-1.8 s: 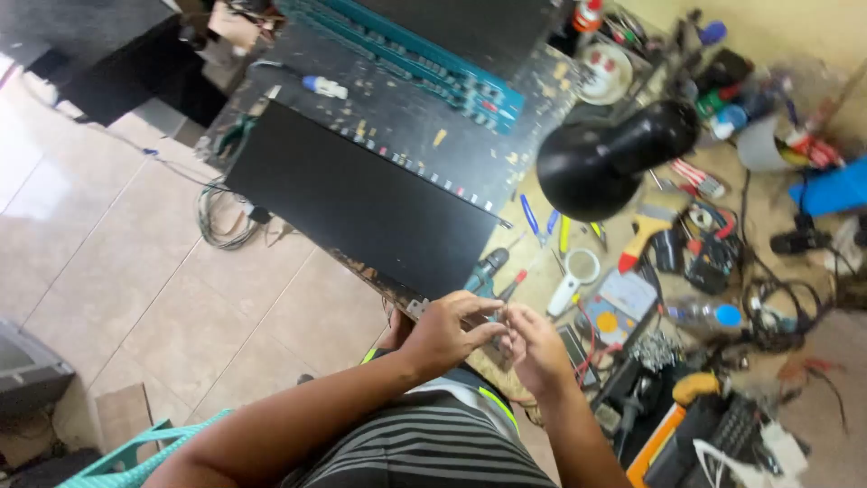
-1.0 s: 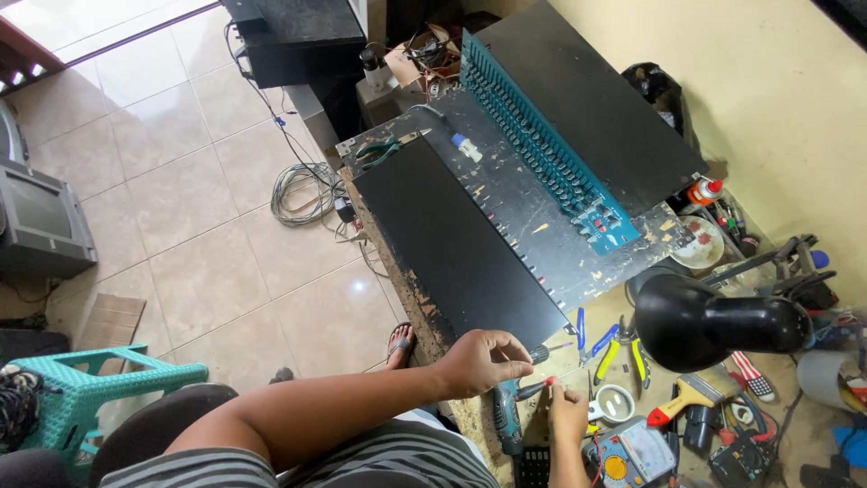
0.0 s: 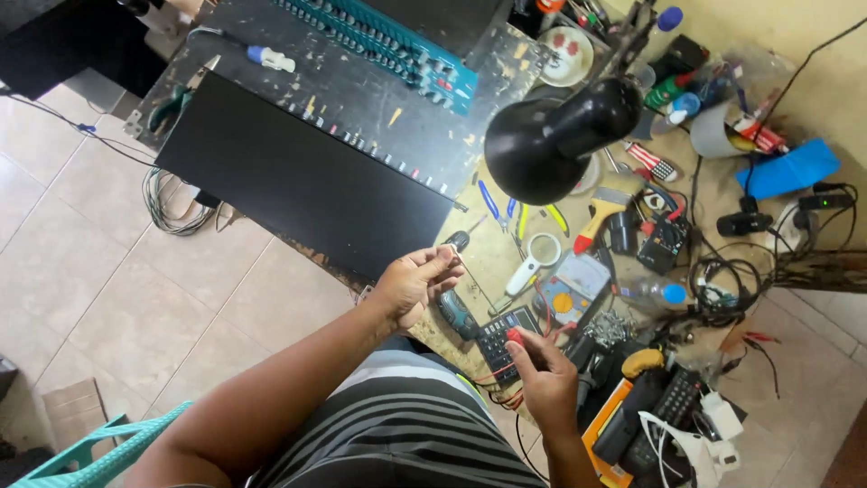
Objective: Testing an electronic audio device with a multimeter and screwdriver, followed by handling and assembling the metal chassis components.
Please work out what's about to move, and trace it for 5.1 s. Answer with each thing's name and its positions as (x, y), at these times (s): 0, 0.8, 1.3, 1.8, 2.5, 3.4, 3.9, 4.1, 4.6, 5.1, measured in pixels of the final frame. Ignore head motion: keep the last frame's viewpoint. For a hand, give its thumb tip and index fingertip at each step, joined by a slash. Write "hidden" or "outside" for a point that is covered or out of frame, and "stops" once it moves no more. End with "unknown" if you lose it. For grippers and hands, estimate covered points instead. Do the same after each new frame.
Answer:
red-and-black handled screwdriver: (508, 328) (530, 340) (542, 335) (502, 327) (497, 321) (506, 320) (504, 320) (503, 335) (509, 325) (515, 327)
left hand: (450, 253)/(457, 253) (460, 271)/(463, 269) (460, 302)/(448, 271) (417, 299)/(469, 242) (420, 277)/(431, 253) (421, 278)/(431, 253) (418, 272)/(416, 272) (431, 289)/(423, 292) (422, 278)/(420, 283) (438, 276)/(433, 279)
right hand: (509, 349)/(515, 328) (532, 362)/(539, 341) (540, 352)/(549, 339) (511, 341)/(512, 329) (506, 335)/(508, 325) (514, 329)/(514, 322) (512, 330)/(513, 326) (514, 347)/(513, 336) (522, 339)/(515, 330) (525, 337)/(524, 332)

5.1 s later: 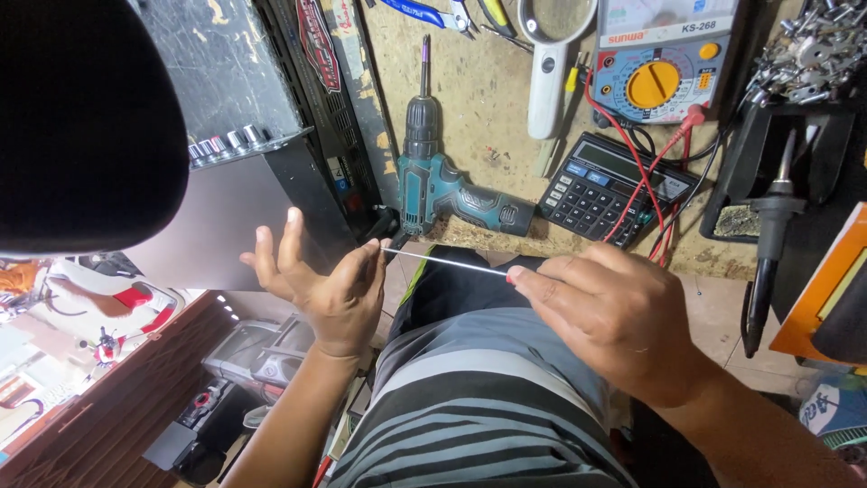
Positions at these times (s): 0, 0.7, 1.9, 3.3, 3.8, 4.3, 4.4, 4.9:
red-and-black handled screwdriver: (496, 274) (458, 165) (451, 162) (455, 147) (466, 130) (455, 129) (464, 130) (463, 149)
left hand: (380, 238)/(376, 248) (261, 142)/(268, 150) (289, 154)/(266, 133) (286, 137)/(270, 112) (266, 134)/(255, 111) (233, 143)/(231, 131) (235, 146)/(240, 137) (236, 137)/(243, 144)
right hand: (523, 279)/(512, 276) (481, 175)/(479, 161) (475, 162)/(470, 157) (479, 158)/(477, 137) (490, 148)/(487, 126) (481, 136)/(470, 99) (481, 143)/(484, 117) (484, 144)/(494, 169)

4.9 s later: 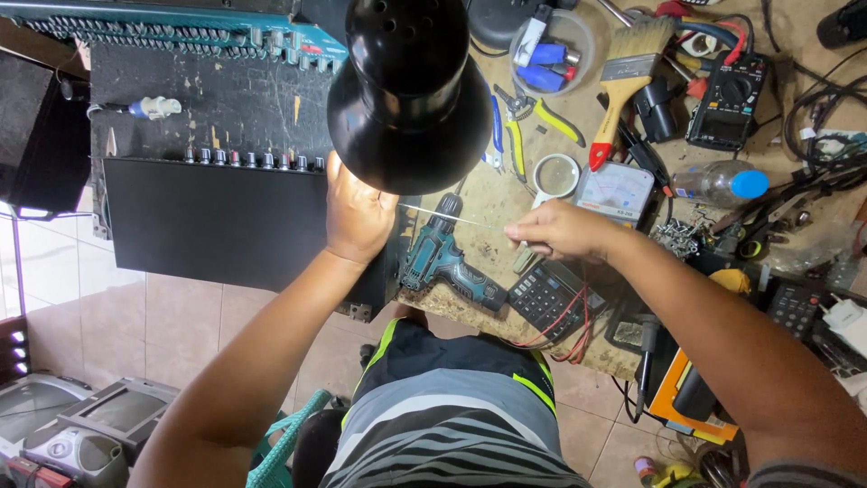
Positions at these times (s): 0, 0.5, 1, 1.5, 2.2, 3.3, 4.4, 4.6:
left hand: (395, 163)/(396, 169) (389, 170)/(388, 179) (393, 169)/(389, 173) (400, 170)/(390, 175) (402, 171)/(389, 177) (401, 172)/(388, 176) (410, 174)/(388, 181) (408, 173)/(384, 187)
right hand: (513, 230)/(511, 248) (514, 232)/(515, 250) (520, 235)/(521, 215) (517, 218)/(520, 247) (517, 219)/(520, 243) (516, 214)/(519, 237) (518, 220)/(515, 221) (517, 219)/(514, 222)

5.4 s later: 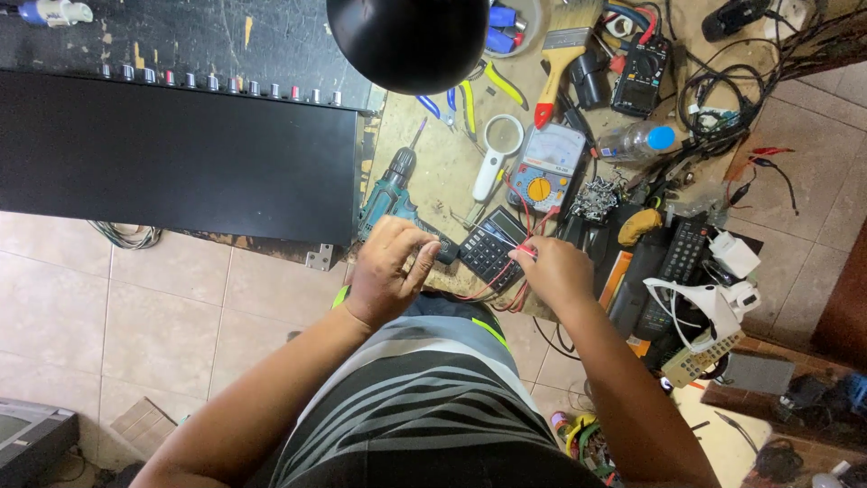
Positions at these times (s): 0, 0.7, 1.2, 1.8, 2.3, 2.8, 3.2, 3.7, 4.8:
red-and-black handled screwdriver: (516, 247) (534, 274) (554, 314) (511, 291) (515, 280) (515, 267) (486, 251) (479, 243) (474, 236)
left hand: (435, 245)/(434, 244) (455, 230)/(455, 226) (452, 214)/(453, 209) (424, 213)/(436, 213) (419, 238)/(429, 239) (402, 260)/(369, 243) (362, 214)/(344, 170) stops
right hand: (519, 255)/(526, 252) (540, 285)/(549, 278) (552, 326)/(559, 318) (520, 310)/(520, 290) (527, 299)/(527, 275) (521, 281)/(521, 264) (496, 261)/(495, 246) (489, 254)/(485, 242) (487, 244)/(481, 234)

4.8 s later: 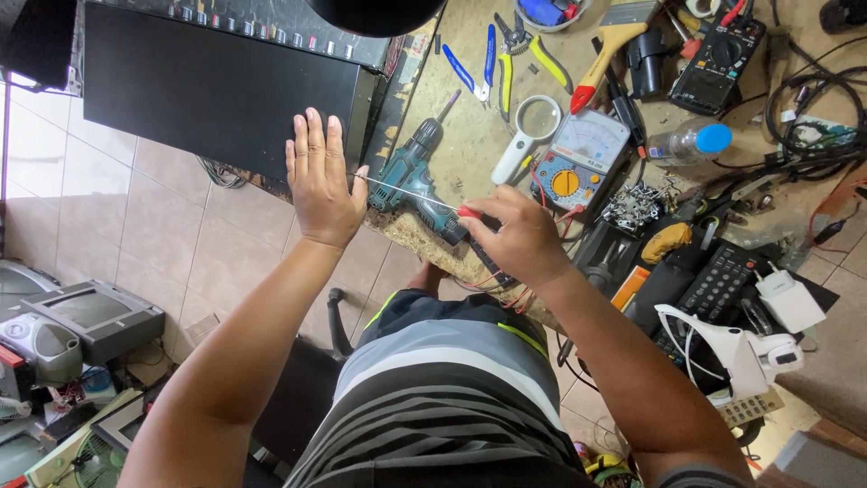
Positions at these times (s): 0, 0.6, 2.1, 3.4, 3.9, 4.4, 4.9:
red-and-black handled screwdriver: (454, 207) (451, 215) (457, 200) (465, 195) (468, 189) stops
left hand: (362, 166)/(335, 119) (363, 165)/(334, 118) (349, 165)/(339, 116) (353, 160)/(346, 105) (352, 156)/(345, 106) (348, 158)/(336, 114) (348, 164)/(340, 113)
right hand: (465, 218)/(462, 207) (463, 213)/(461, 224) (460, 209)/(470, 202) (469, 211)/(475, 208) (472, 204)/(475, 193) stops

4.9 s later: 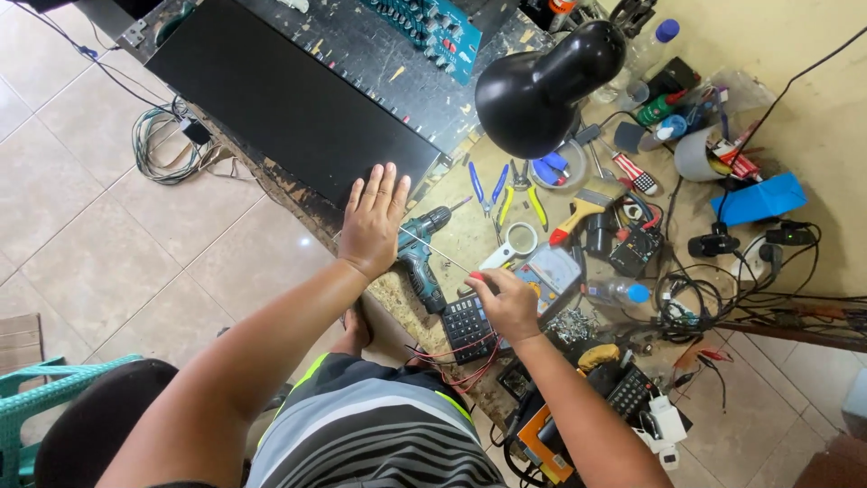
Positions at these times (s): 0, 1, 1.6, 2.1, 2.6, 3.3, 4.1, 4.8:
red-and-black handled screwdriver: (467, 271) (458, 280) (461, 276) (460, 278) (461, 264) (459, 277) (462, 271) (484, 251)
left hand: (386, 218)/(407, 180) (383, 218)/(402, 177) (386, 218)/(405, 179) (386, 219)/(405, 179) (386, 219)/(403, 178) (385, 218)/(403, 179) (389, 219)/(404, 178) (327, 126)/(320, 77)
right hand: (466, 281)/(473, 278) (465, 278)/(464, 300) (466, 286)/(467, 281) (468, 278)/(462, 293) (470, 279)/(466, 270) (460, 293)/(460, 279) (465, 284)/(461, 273) (477, 262)/(487, 249)

